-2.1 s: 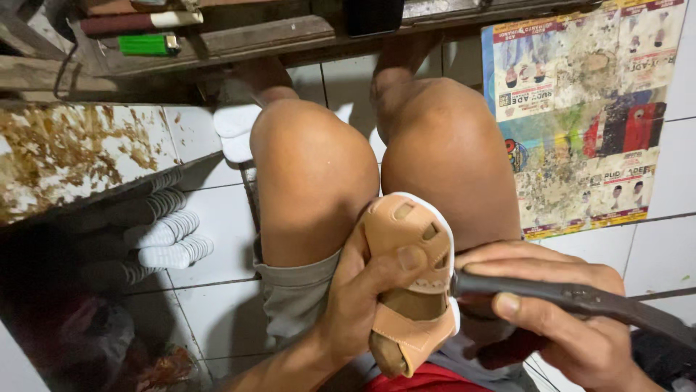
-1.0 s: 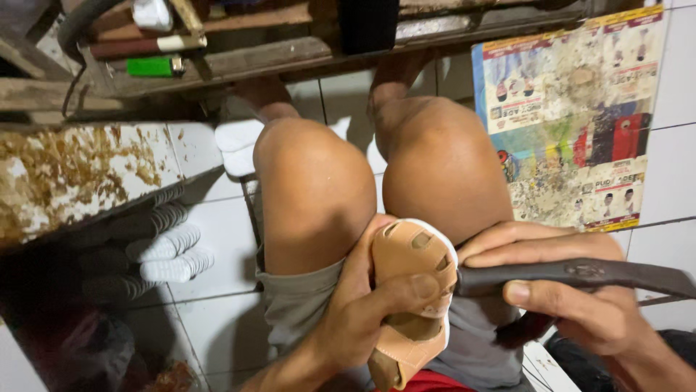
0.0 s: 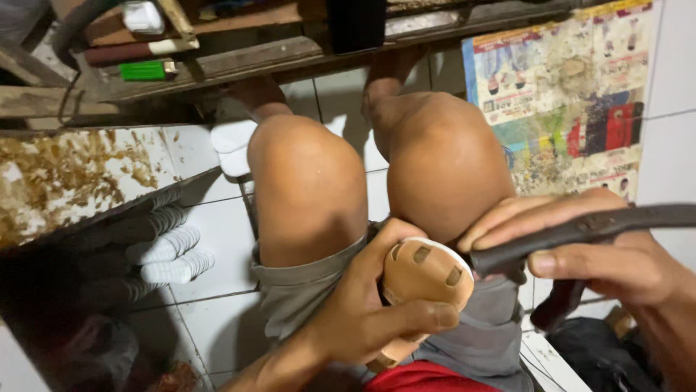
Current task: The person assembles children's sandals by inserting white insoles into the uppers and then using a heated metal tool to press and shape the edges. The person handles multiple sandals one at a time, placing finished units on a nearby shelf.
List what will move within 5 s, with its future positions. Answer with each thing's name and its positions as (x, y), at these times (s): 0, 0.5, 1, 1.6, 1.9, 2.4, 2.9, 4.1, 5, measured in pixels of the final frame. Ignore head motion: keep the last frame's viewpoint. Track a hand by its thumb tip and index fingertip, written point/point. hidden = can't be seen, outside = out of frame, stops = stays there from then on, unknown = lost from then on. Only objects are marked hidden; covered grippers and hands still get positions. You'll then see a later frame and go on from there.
tan child's sandal with white sole: (424, 296) (431, 294) (377, 292) (369, 224) (366, 212) (368, 208) (367, 222) (386, 229) (378, 249)
black cobbler's hammer: (585, 231) (589, 232) (596, 244) (550, 291) (548, 284) (557, 291) (540, 302) (568, 254) (541, 264)
left hand: (448, 314)/(434, 261) (457, 325)/(435, 273) (396, 365)/(305, 212) (370, 207)/(308, 160) (374, 199)/(303, 152) (372, 194)/(330, 149) (384, 221)/(295, 162) (430, 263)/(344, 181) (356, 253)/(370, 179)
right hand: (541, 275)/(485, 253) (527, 286)/(480, 264) (578, 242)/(519, 219) (518, 279)/(480, 232) (502, 271)/(479, 228) (504, 274)/(474, 234) (500, 293)/(466, 256) (504, 265)/(468, 246) (480, 277)/(457, 251)

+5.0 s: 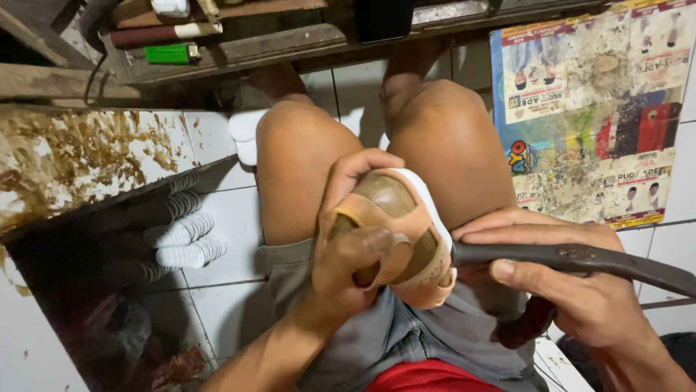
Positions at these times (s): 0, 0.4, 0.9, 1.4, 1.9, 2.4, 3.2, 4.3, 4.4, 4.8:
tan child's sandal with white sole: (397, 237) (402, 244) (408, 246) (403, 235) (409, 236) (496, 273) (547, 329) (546, 266) (571, 281) (594, 314)
black cobbler's hammer: (568, 261) (575, 258) (584, 242) (579, 253) (584, 236) (560, 162) (603, 196) stops
left hand: (376, 239)/(391, 166) (399, 248)/(412, 180) (405, 246)/(414, 180) (424, 253)/(412, 180) (440, 272)/(435, 189) (565, 387)/(494, 191) outside/(582, 277) (586, 324)/(565, 153) (575, 293)/(582, 181) (565, 273)/(610, 221)
right hand: (500, 273)/(476, 245) (497, 274)/(462, 243) (507, 268)/(472, 240) (495, 250)/(478, 220) (507, 246)/(471, 218) (542, 163)/(559, 141) outside/(586, 216) (542, 321)/(553, 176) (586, 355)/(576, 165) outside/(585, 167)

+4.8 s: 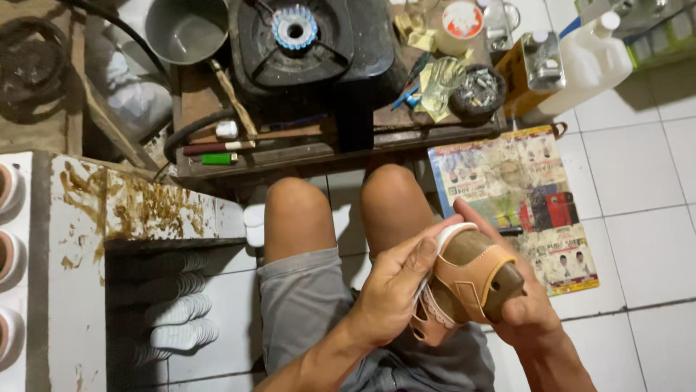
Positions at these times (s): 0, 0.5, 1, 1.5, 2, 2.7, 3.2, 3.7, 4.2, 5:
tan child's sandal with white sole: (465, 281) (453, 282) (447, 287) (431, 235) (436, 206) (445, 237) (454, 278) (448, 293) (438, 312) (451, 304)
left hand: (429, 240)/(462, 225) (416, 256)/(452, 228) (419, 249)/(454, 232) (416, 219)/(433, 212) (433, 217)/(431, 189) (434, 252)/(444, 210) (469, 293)/(445, 229) (460, 304)/(418, 254) (442, 289)/(414, 267) (468, 314)/(418, 261)
right hand: (512, 307)/(463, 210) (487, 310)/(456, 215) (471, 324)/(456, 219) (441, 292)/(447, 275) (447, 213)/(452, 170) (472, 260)/(457, 206) (450, 303)/(497, 284) (453, 333)/(496, 305) (438, 335)/(480, 330) (442, 347)/(499, 328)

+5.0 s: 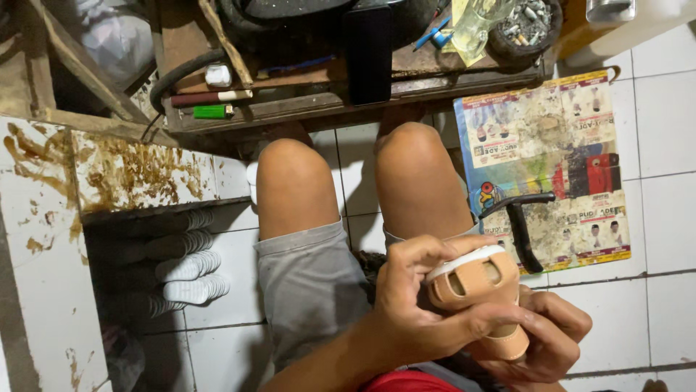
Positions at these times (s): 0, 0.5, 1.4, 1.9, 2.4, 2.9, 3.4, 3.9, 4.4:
tan child's sandal with white sole: (481, 294) (481, 285) (512, 282) (554, 205) (592, 195) (603, 180) (676, 149) (541, 176) (521, 185)
left hand: (505, 316)/(447, 250) (517, 286)/(470, 239) (516, 300)/(494, 237) (499, 246)/(466, 168) (460, 239)/(463, 210) (456, 234)/(460, 212) (458, 229)/(464, 213) (479, 203)/(483, 163) (492, 242)/(484, 176)
right hand: (463, 333)/(531, 318) (453, 312)/(526, 304) (502, 302)/(547, 304) (545, 228)/(586, 215) (606, 205)/(640, 201) (627, 193)/(598, 187) (690, 181)/(649, 139) (562, 223)/(530, 204) (522, 234)/(494, 221)

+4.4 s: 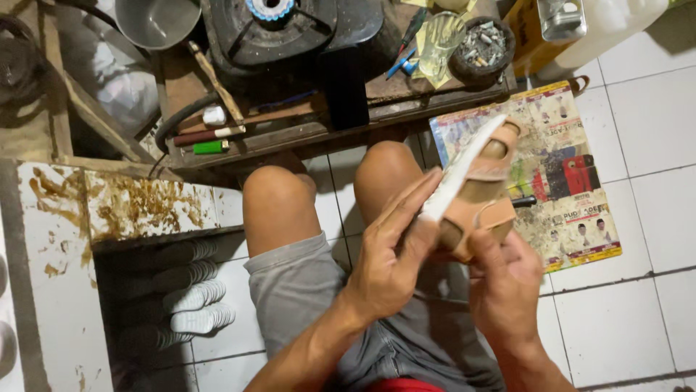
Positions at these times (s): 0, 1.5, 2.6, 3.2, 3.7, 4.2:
tan child's sandal with white sole: (474, 187) (423, 269) outside outside outside outside
left hand: (445, 237)/(433, 180) (425, 315)/(397, 202) outside outside outside unknown
right hand: (482, 232)/(460, 223) (447, 226)/(437, 195) (327, 218)/(302, 197) (327, 195)/(314, 183) (330, 190)/(316, 183) (314, 254)/(290, 204)

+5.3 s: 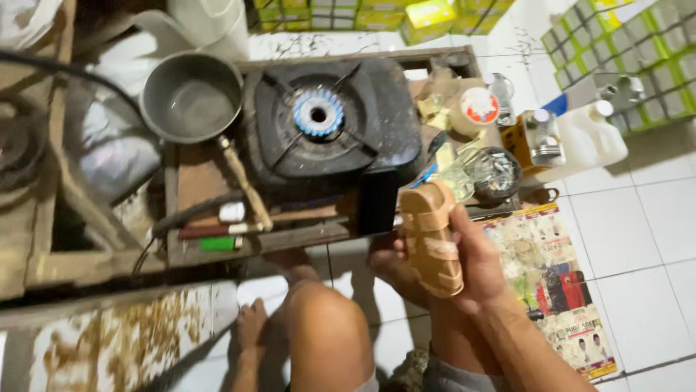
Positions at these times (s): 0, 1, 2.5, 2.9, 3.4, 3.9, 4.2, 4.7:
tan soleless sandal upper on a last: (431, 240) (441, 237) (409, 240) (425, 242) (439, 244) (430, 246) (387, 173) (302, 79)
white rubber sole: hidden (204, 351) (290, 62) (285, 69) (277, 71) (307, 84) (310, 103) (206, 98)
left hand: (276, 315)/(260, 302) (187, 338)/(217, 318) (310, 72)/(247, 38) (289, 100)/(263, 61) (283, 81)/(242, 56) (319, 111)/(296, 74) (321, 127)/(291, 83) (195, 95)/(199, 81)
right hand: (462, 208)/(414, 212) (483, 208)/(427, 211) (438, 205)/(399, 210) (454, 210)/(412, 210) (464, 211)/(421, 219) (450, 215)/(419, 214) (390, 155)/(386, 156) (278, 80)/(296, 66)

